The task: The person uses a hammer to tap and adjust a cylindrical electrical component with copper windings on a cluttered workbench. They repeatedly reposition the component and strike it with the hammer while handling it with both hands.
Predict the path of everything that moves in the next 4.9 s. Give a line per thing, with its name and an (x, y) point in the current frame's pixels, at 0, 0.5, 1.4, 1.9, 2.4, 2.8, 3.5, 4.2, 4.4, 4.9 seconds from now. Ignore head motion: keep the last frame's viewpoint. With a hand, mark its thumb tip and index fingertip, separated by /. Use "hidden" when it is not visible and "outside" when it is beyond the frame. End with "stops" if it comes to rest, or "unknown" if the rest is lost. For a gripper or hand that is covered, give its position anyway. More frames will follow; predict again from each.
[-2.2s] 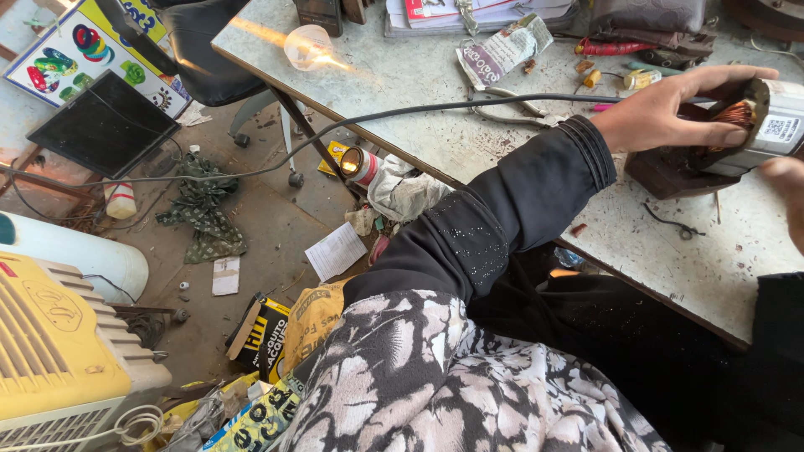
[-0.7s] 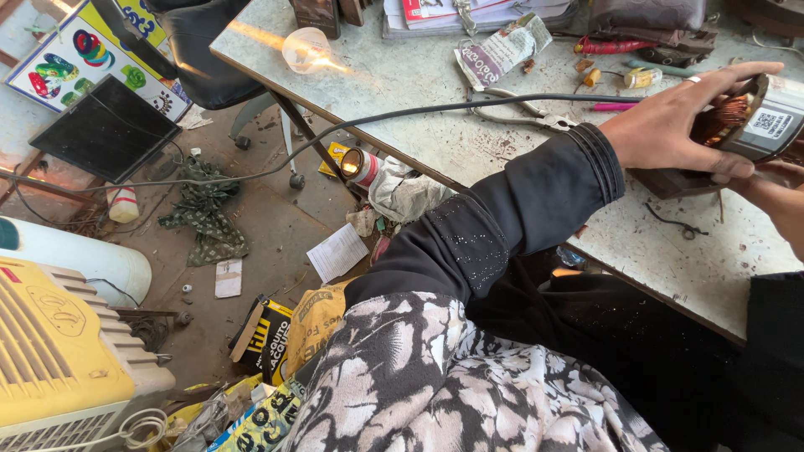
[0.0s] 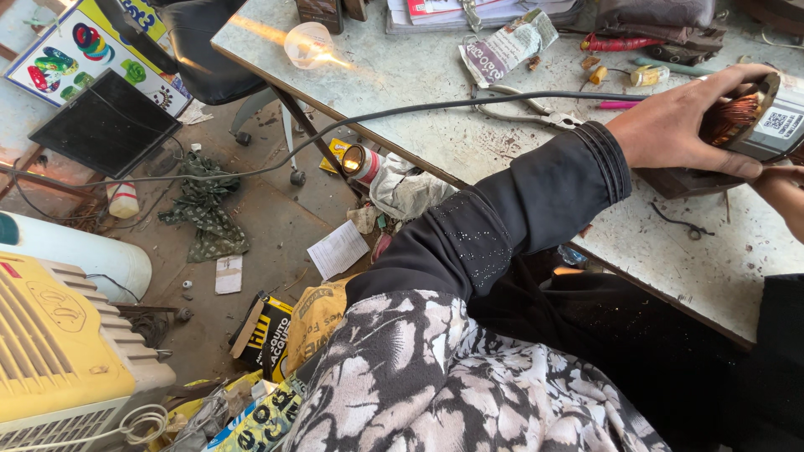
cylindrical motor stator with copper windings: (763, 118) (765, 114) (743, 110) (739, 119) (757, 118) (754, 107) (761, 103) (762, 102) (762, 101) (752, 110)
left hand: (746, 181)/(771, 72) (747, 174)/(766, 69) (736, 120)/(735, 77) (734, 123)/(740, 84) (729, 174)/(773, 75) (739, 152)/(760, 68) (743, 149)/(765, 63) (743, 148)/(766, 62) (741, 148)/(765, 64) (738, 180)/(781, 65)
right hand: (724, 164)/(731, 126) (739, 156)/(745, 130) (722, 157)/(740, 135) (725, 158)/(746, 145) (744, 149)/(753, 134) (743, 135)/(745, 117) (754, 134)/(754, 113) stops

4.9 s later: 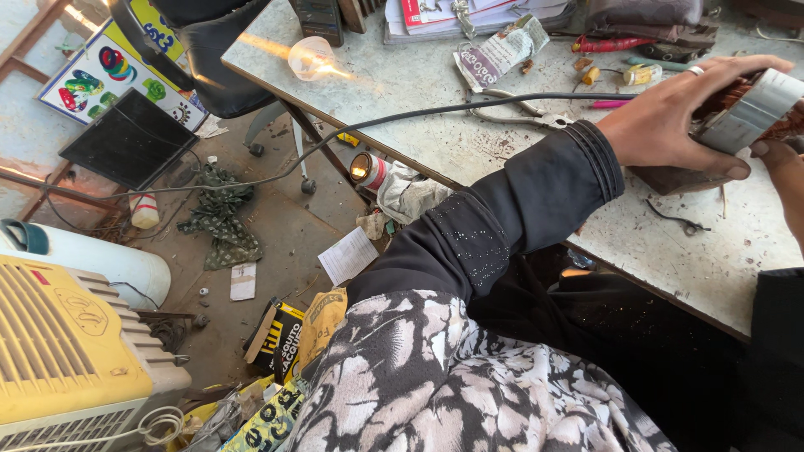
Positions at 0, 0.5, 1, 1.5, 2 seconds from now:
cylindrical motor stator with copper windings: (751, 113) (731, 124) (744, 111) (752, 109) (742, 113)
left hand: (737, 182)/(774, 68) (733, 142)/(746, 76) (740, 146)/(739, 59) (744, 132)/(765, 62) (752, 133)/(769, 72)
right hand: (753, 137)/(755, 123) (767, 137)/(781, 115) (785, 134)/(759, 141) (782, 137)/(764, 139) (769, 147)/(766, 151)

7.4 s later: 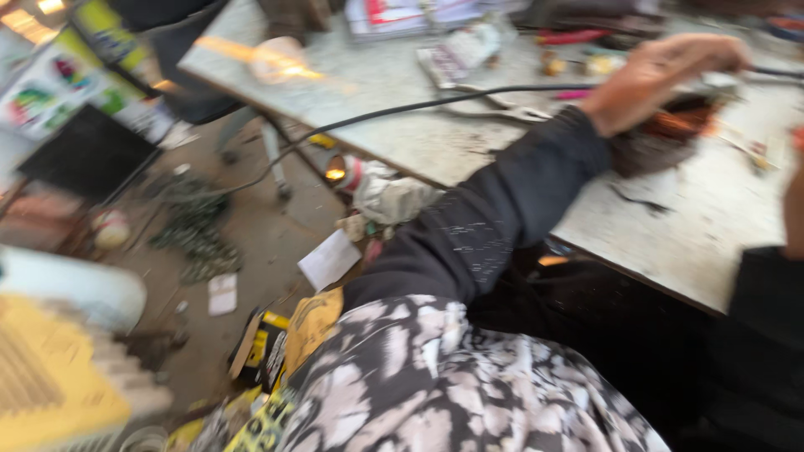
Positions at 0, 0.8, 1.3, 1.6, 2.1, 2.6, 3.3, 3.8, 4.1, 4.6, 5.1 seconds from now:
cylindrical motor stator with copper windings: (685, 107) (703, 128) (698, 123) (700, 124) (697, 131) (710, 121) (664, 90) (673, 95) (675, 85) (662, 94) (672, 88)
hammer with dark handle: hidden hidden hidden hidden (714, 164) (772, 153) outside stops
left hand: (705, 64)/(739, 55) (720, 78)/(748, 72) (713, 74)/(748, 59) (714, 70)/(747, 56) (717, 72)/(747, 61) (747, 126)/(770, 73) (676, 99)/(675, 53) (699, 83)/(704, 57) (694, 64)/(705, 53) (688, 70)/(689, 65) (686, 67)/(691, 58)
right hand: (783, 114)/(800, 95) (685, 154)/(691, 137) (674, 149)/(676, 132) (676, 152)/(677, 136) (678, 141)/(678, 122) (781, 161)/(784, 139) outside outside (674, 137)/(691, 116) (679, 127)/(687, 123) (712, 115)/(724, 98)

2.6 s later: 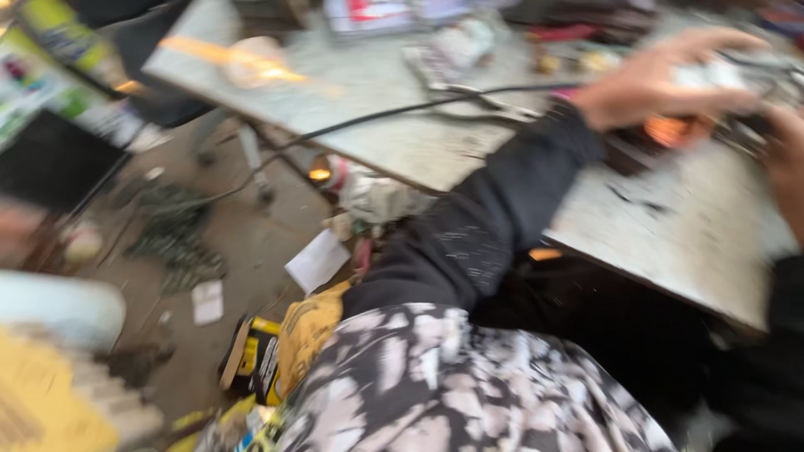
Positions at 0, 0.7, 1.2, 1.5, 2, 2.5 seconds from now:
cylindrical motor stator with copper windings: (691, 103) (644, 73) (654, 78) (655, 68) (643, 77) (652, 71)
hammer with dark handle: (758, 138) outside stops
left hand: (729, 108)/(750, 51) (657, 82)/(654, 33) (679, 65)/(684, 38) (674, 46)/(684, 33) (668, 52)/(669, 47) (666, 49)/(671, 39)
right hand: (762, 140)/(764, 119) outside (786, 143)/(801, 123) (656, 122)/(673, 100) (661, 111)/(669, 108) (694, 98)/(705, 79)

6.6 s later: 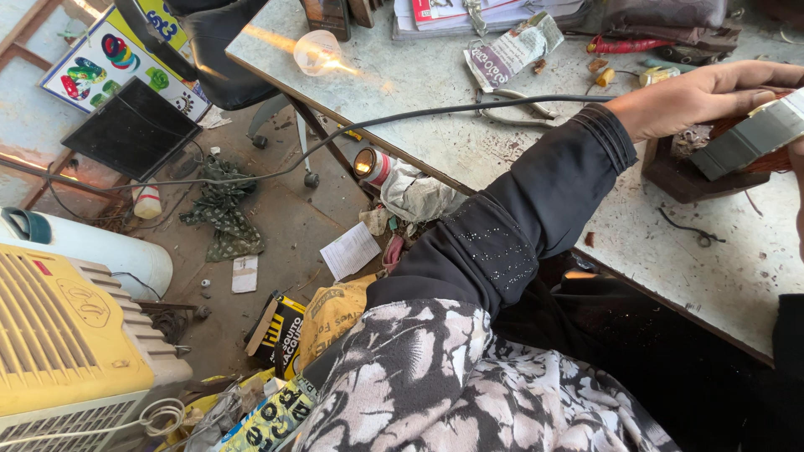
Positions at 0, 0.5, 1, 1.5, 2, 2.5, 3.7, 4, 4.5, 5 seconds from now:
cylindrical motor stator with copper windings: (751, 136) (755, 134) (764, 137) (773, 123) (760, 125) (759, 111) (746, 116) (741, 118) (753, 121) (759, 124)
left hand: (760, 101)/(799, 76) (745, 109)/(797, 74) (752, 123)/(803, 78) (751, 119)/outside (744, 110)/(799, 62) (744, 88)/(795, 53) (758, 91)/(790, 70) (755, 129)/(802, 71) (770, 128)/(802, 71) (770, 127)/(788, 68)

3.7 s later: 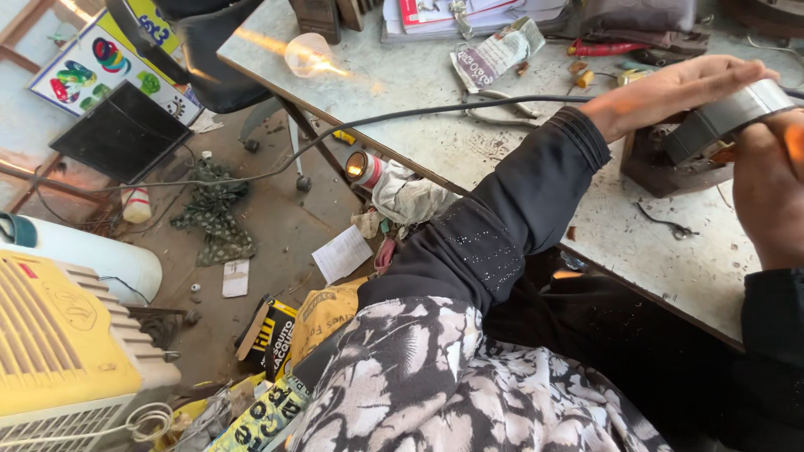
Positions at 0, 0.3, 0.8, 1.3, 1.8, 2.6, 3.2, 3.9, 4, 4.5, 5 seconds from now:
cylindrical motor stator with copper windings: (722, 123) (718, 125) (729, 128) (735, 131) (744, 126) (763, 109) (755, 109) (725, 108) (732, 106) (706, 92) (731, 99)
left hand: (733, 100)/(764, 80) (731, 136)/(774, 81) (745, 135)/(774, 81) (745, 134)/(761, 77) (759, 148)/(750, 76) (759, 180)/(776, 59) (752, 176)/(773, 65) (752, 92)/(776, 61) (749, 74)/(785, 62) (696, 31)/(722, 43) (737, 99)/(745, 50)
right hand: (743, 139)/(737, 140) (741, 132)/(750, 127) (743, 136)/(758, 129) (755, 138)/(752, 130) (786, 137)/(754, 159) (785, 124)/(767, 136) (774, 142)/(766, 145) (738, 129)/(773, 120) (735, 135)/(763, 122) (718, 133)/(750, 88) (744, 113)/(794, 62)

